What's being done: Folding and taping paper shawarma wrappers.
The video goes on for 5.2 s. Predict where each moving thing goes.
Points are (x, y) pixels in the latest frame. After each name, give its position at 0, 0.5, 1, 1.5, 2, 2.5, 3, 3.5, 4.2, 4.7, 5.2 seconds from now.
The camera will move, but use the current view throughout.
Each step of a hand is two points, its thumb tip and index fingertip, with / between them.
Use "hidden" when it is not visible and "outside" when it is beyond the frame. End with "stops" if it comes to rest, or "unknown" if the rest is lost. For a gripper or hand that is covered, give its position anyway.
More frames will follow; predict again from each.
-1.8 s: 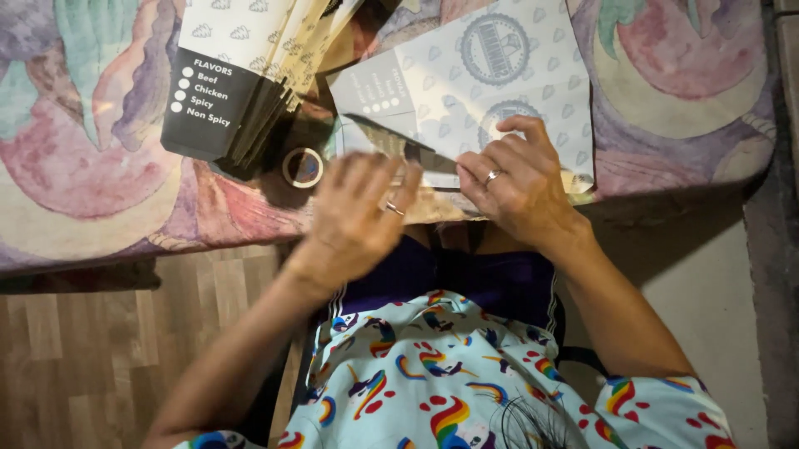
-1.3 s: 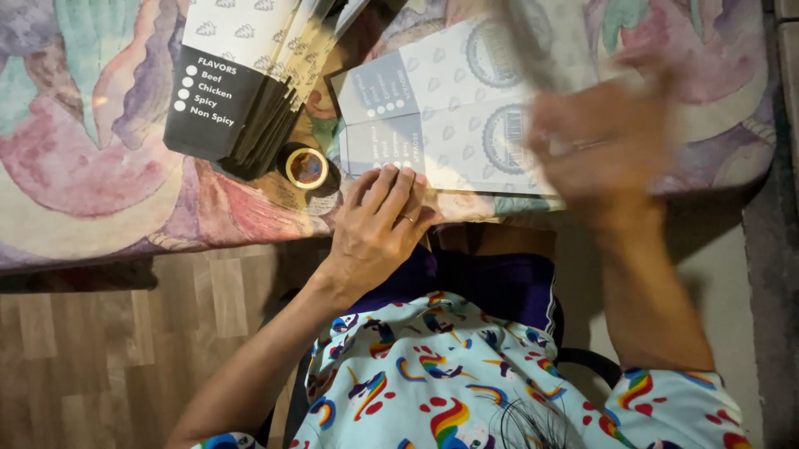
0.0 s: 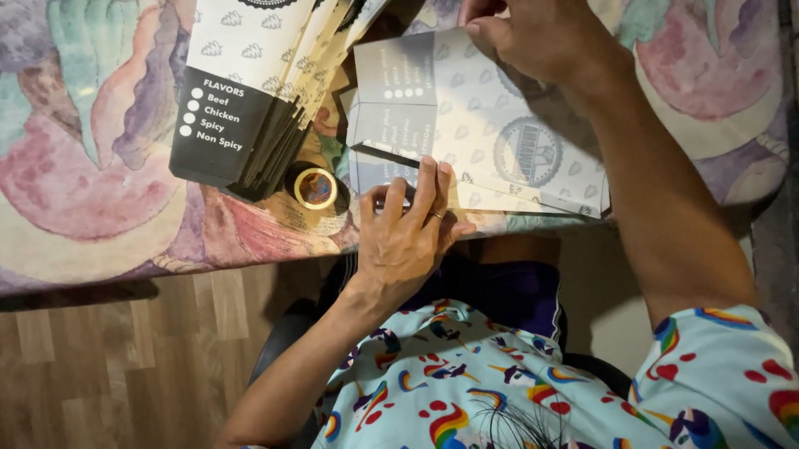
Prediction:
black and white paper shawarma wrapper: (474, 125) (486, 150) (485, 151) (490, 151) (495, 152) (496, 151) (497, 144) (497, 144) (495, 149) stops
left hand: (475, 223)/(443, 167) (467, 217)/(432, 207) (403, 158)/(405, 158) (403, 156)/(406, 161) (402, 157)/(402, 168) (394, 153)/(397, 170) (402, 148)/(401, 162) (402, 150)/(406, 162) (423, 165)/(426, 177) (439, 167)/(441, 167) (482, 214)/(468, 164)
right hand: (471, 29)/(464, 30) (450, 173)/(458, 175) (449, 175)/(456, 176) (482, 180)/(483, 182) (556, 199)/(554, 199) (548, 202)/(550, 197) (563, 191)/(564, 191) (576, 198)/(576, 198) (570, 200)/(575, 198) (577, 195)/(576, 196) (578, 202)/(550, 195)

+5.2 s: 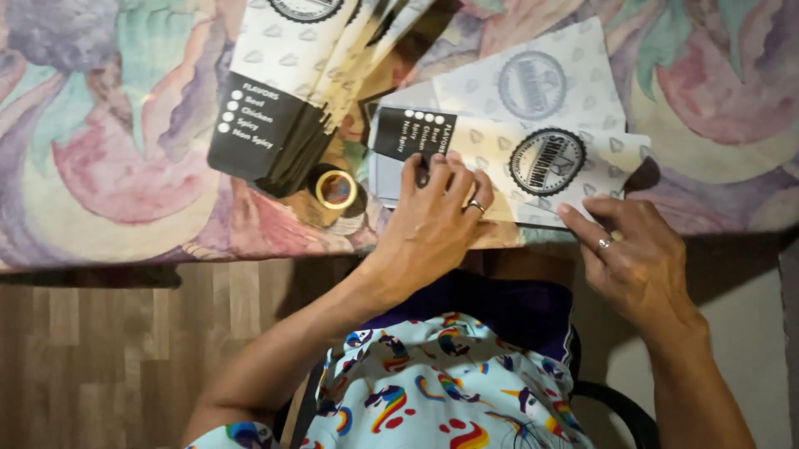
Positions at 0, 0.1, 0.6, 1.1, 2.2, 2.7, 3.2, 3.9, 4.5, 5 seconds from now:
black and white paper shawarma wrapper: (506, 166) (506, 165) (505, 162) (504, 162) (512, 152) (481, 148) (531, 157) (488, 168) (496, 160) (486, 166)
small round jar with cream rim: (335, 190) (335, 190) (335, 190) (335, 190) (335, 190) (444, 109) (373, 109) (491, 117) (601, 124) (604, 125)
left hand: (492, 224)/(481, 174) (495, 235)/(491, 176) (428, 189)/(443, 173) (425, 177)/(451, 163) (470, 236)/(477, 204) (466, 242)/(489, 203) (456, 234)/(495, 204) (458, 229)/(494, 188) (473, 244)/(501, 184) (471, 244)/(499, 189)
right hand: (589, 219)/(561, 209) (590, 220)/(561, 209) (609, 220)/(564, 211) (620, 231)/(557, 208) (427, 221)/(415, 187) (447, 159)/(429, 129) (389, 134)/(364, 113) (461, 149)/(436, 130) (590, 150)/(588, 130) (467, 136)/(451, 123)

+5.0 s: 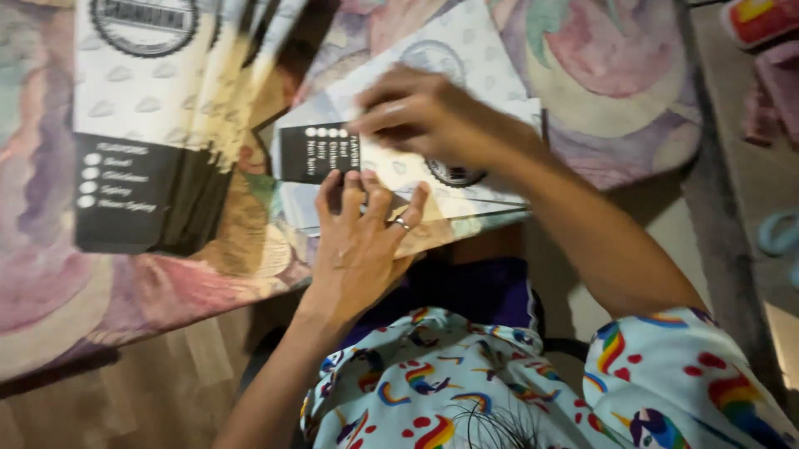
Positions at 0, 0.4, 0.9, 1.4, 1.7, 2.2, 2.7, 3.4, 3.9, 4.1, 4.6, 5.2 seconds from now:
black and white paper shawarma wrapper: (406, 165) (412, 155) (408, 174) (405, 155) (435, 173) (417, 156) (410, 157) (418, 159) (424, 161) (305, 71) (152, 99) (145, 137)
small round jar with cream rim: (508, 99) (511, 100) (425, 116) (340, 132) (289, 142) (491, 188) (525, 154) (572, 106) (593, 110) (593, 109) (600, 112) (601, 112)
left hand: (411, 245)/(424, 186) (418, 253)/(424, 184) (397, 226)/(419, 187) (403, 241)/(421, 183) (392, 231)/(420, 187) (422, 253)/(426, 186) (420, 256)/(426, 187) (426, 239)/(424, 185) (377, 179)/(439, 159) (224, 92)/(223, 70) (209, 151)/(119, 111) (366, 226)/(346, 203)
right hand: (377, 140)/(356, 130) (511, 128)/(503, 104) (354, 148)/(313, 140) (424, 147)/(407, 126) (331, 145)/(284, 141) (496, 211)/(487, 192) (424, 158)/(416, 141) (561, 109)/(561, 90) (582, 116)/(593, 87) (582, 117)/(592, 86) (587, 116)/(600, 87) (472, 228)/(476, 207)

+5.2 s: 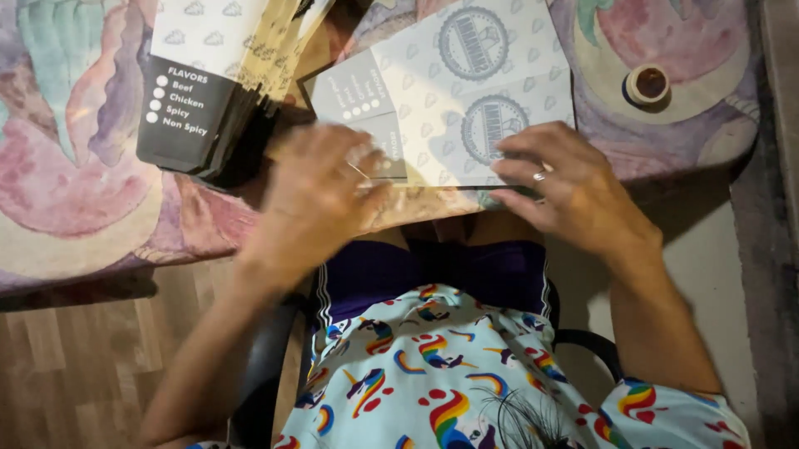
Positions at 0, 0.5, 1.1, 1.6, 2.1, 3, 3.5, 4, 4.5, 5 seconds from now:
left hand: (390, 176)/(374, 149) (400, 179)/(394, 171) (399, 189)/(393, 170) (399, 186)/(392, 166) (402, 168)/(395, 167) (383, 181)/(373, 167) (383, 180)/(375, 169) (380, 171)/(373, 169) (372, 171)/(371, 167) (343, 173)/(341, 169)
right hand: (494, 193)/(501, 170) (486, 185)/(487, 167) (489, 180)/(488, 168) (487, 185)/(489, 168) (484, 162)/(491, 163) (421, 176)/(424, 170) (422, 171)/(425, 170) (417, 177)/(427, 171) (419, 165)/(426, 165) (410, 170)/(413, 176)

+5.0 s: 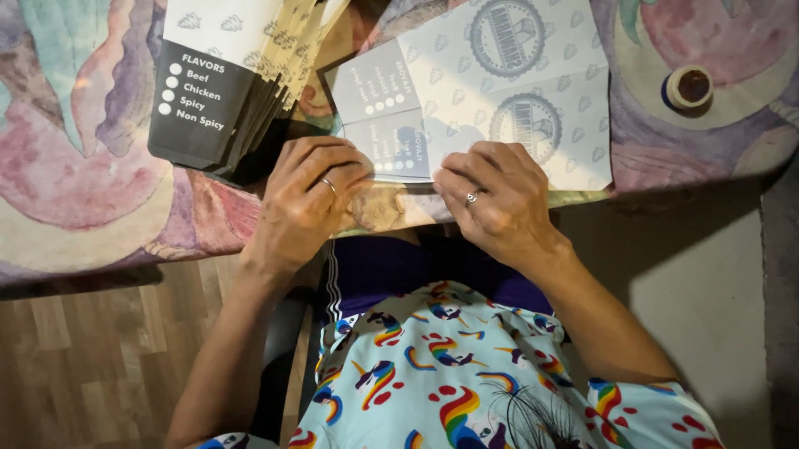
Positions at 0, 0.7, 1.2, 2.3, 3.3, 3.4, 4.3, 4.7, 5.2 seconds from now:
left hand: (370, 174)/(368, 169) (368, 163)/(357, 170) (363, 157)/(353, 160) (393, 202)/(401, 170) (419, 243)/(449, 166) (419, 246)/(462, 166) (399, 187)/(503, 170) (415, 201)/(504, 172) (396, 187)/(500, 167)
right hand: (440, 172)/(442, 179) (437, 167)/(447, 173) (438, 165)/(440, 164) (444, 169)/(454, 163) (481, 171)/(491, 165) (492, 171)/(505, 167) (524, 175)/(544, 176) (544, 168)/(558, 168) (592, 174)/(611, 162)

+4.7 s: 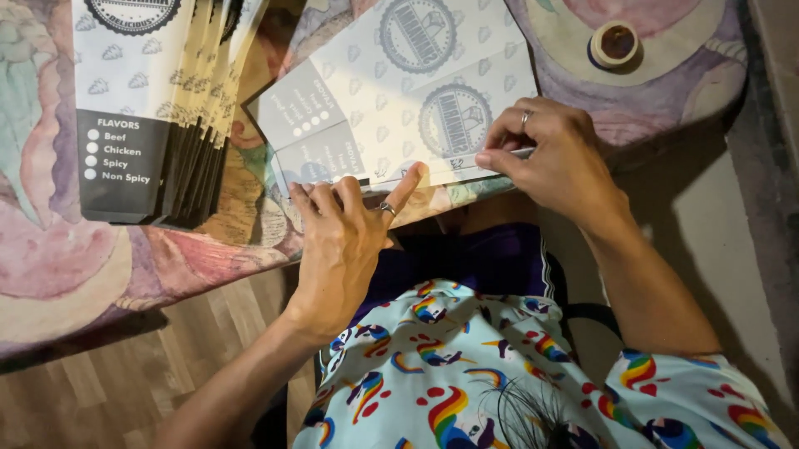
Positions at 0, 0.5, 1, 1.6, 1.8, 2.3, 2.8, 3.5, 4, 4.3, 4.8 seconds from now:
black and white paper shawarma wrapper: (402, 102) (401, 101) (399, 103) (395, 100) (395, 100) (389, 101) (387, 101) (378, 100) (366, 100) (372, 101) (381, 106)
small round jar with cream rim: (613, 44) (613, 44) (579, 101) (473, 168) (488, 162) (540, 154) (534, 155) (409, 183) (393, 172) (334, 180) (382, 182)
left hand: (356, 212)/(425, 170) (330, 203)/(420, 166) (331, 200)/(418, 167) (335, 202)/(417, 164) (332, 199)/(418, 165) (333, 198)/(415, 164) (341, 200)/(413, 165) (340, 206)/(352, 180) (366, 217)/(327, 178) (376, 230)/(339, 173) (391, 193)/(377, 177)
right hand: (476, 155)/(488, 154) (531, 151)/(546, 136) (540, 108)/(551, 88) (475, 180)/(468, 170) (486, 177)/(476, 164) (521, 168)/(521, 159) (517, 164)/(519, 151) (408, 199)/(397, 168) (395, 202)/(376, 140) (354, 197)/(319, 116) (402, 188)/(395, 177)

